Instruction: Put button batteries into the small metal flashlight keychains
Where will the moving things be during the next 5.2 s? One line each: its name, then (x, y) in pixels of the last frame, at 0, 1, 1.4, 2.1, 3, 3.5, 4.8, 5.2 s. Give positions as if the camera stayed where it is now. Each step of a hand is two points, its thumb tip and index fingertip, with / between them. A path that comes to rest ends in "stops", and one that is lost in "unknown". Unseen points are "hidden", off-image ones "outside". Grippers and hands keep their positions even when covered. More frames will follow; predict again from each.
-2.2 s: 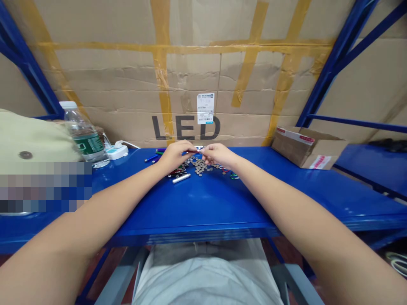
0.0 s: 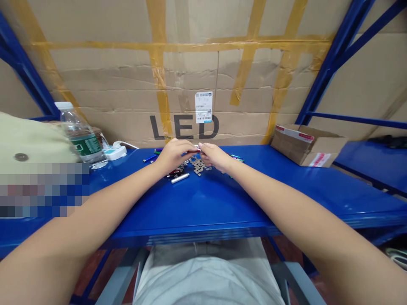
left hand: (196, 153)/(198, 152) (198, 151)/(199, 149) (195, 151)/(196, 149) (197, 151)/(197, 149) (194, 151)/(198, 148) (195, 155)/(197, 155) (195, 155)/(193, 144) (193, 153)/(192, 143)
right hand: (197, 143)/(202, 150) (202, 136)/(206, 152) (200, 149)/(203, 154) (203, 148)/(205, 154) (206, 156)/(206, 157) (200, 152)/(200, 154) (200, 150)/(200, 158) (197, 152)/(197, 160)

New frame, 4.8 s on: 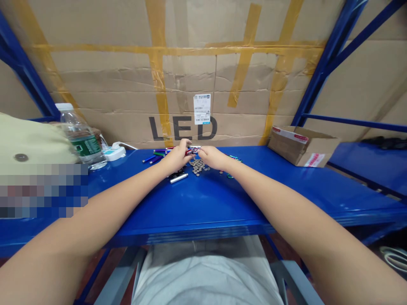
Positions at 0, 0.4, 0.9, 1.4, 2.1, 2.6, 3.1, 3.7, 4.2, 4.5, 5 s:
silver metal flashlight keychain: hidden hidden hidden hidden hidden (178, 163) (178, 153) (194, 160) (195, 160) (195, 160) (191, 156)
left hand: (194, 155)/(192, 145) (191, 154)/(190, 144) (190, 156)/(191, 148) (194, 157)/(191, 150) (192, 141)/(192, 140) (172, 163)/(173, 161) (177, 156)/(178, 155) (195, 165)/(196, 166) (196, 163)/(198, 164) (195, 163)/(198, 162) (190, 159)/(195, 156)
right hand: (199, 151)/(199, 158) (195, 153)/(196, 160) (195, 152)/(197, 160) (199, 151)/(199, 157) (216, 146)/(217, 150) (212, 164)/(213, 165) (215, 167)/(213, 166) (211, 161)/(208, 164) (202, 156)/(204, 159) (202, 156)/(202, 158) (202, 155)/(195, 156)

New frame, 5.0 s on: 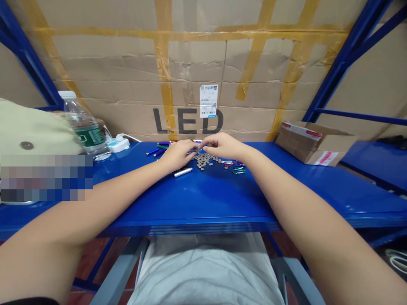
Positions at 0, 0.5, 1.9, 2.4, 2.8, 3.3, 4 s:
right hand: (207, 149)/(200, 150) (208, 148)/(201, 146) (208, 159)/(204, 162) (204, 147)/(202, 147) (207, 152)/(200, 148) (206, 166)/(201, 168) (205, 149)/(203, 149)

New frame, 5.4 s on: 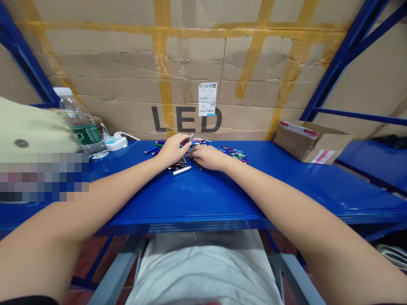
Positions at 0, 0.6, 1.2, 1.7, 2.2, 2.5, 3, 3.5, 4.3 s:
silver metal flashlight keychain: (190, 141) (191, 143) (194, 148) (196, 150) (196, 149) (195, 148) (195, 148) (194, 143) (194, 142)
left hand: (191, 143)/(193, 141) (192, 145)/(194, 142) (194, 151)/(198, 149) (195, 153)/(200, 152) (196, 152)/(200, 152) (195, 151)/(199, 151) (194, 150)/(199, 146) (191, 145)/(195, 142) (192, 144)/(195, 142)
right hand: (196, 157)/(191, 161) (192, 157)/(190, 161) (203, 147)/(200, 146) (201, 145)/(201, 145) (202, 146)/(202, 145) (204, 147)/(200, 144) (202, 147)/(202, 144) (200, 144)/(200, 141) (198, 141)/(200, 140)

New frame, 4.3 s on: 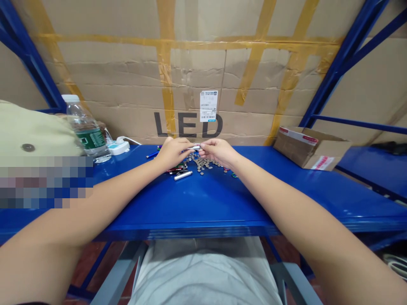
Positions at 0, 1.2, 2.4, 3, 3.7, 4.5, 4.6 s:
silver metal flashlight keychain: (195, 147) (194, 146) (198, 148) (200, 152) stops
flashlight end cap with keychain clip: hidden hidden hidden (224, 155) (219, 152) (204, 154) (204, 153)
left hand: (194, 149)/(197, 147) (193, 149)/(195, 148) (197, 152)/(198, 150) stops
right hand: (200, 146)/(201, 145) (199, 147)/(204, 153) (227, 168)/(225, 167) (230, 166)/(226, 166) (219, 154)/(217, 153) (201, 157)/(207, 162) (202, 157)/(212, 163)

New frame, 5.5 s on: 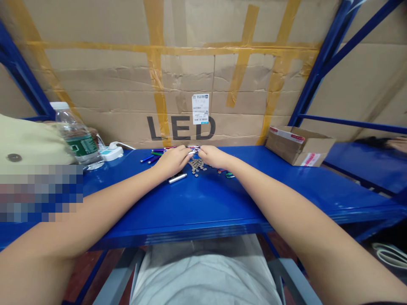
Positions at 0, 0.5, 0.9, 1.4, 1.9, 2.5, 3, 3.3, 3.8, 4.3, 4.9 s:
silver metal flashlight keychain: (193, 152) (191, 153) (192, 147) (200, 150) (197, 159) (197, 159) (197, 159) hidden hidden hidden hidden
green metal flashlight body: hidden hidden hidden hidden (168, 162) (186, 153) (192, 160) stops
flashlight end cap with keychain clip: (198, 151) (197, 151) (200, 147) (206, 151) (206, 160) hidden hidden hidden hidden hidden hidden
left hand: (192, 155)/(193, 153) (193, 155)/(190, 156) (193, 148)/(192, 149) (198, 151)/(196, 149) (167, 160)/(171, 160) (185, 159)/(184, 157) (190, 166)/(192, 163) (190, 166)/(192, 163) stops
right hand: (198, 152)/(198, 158) (198, 152)/(200, 159) (200, 149)/(201, 156) (208, 153)/(210, 155) (207, 155)/(207, 156) (213, 166)/(210, 165) (211, 167)/(210, 167) (203, 158)/(201, 158) (201, 157)/(197, 157) stops

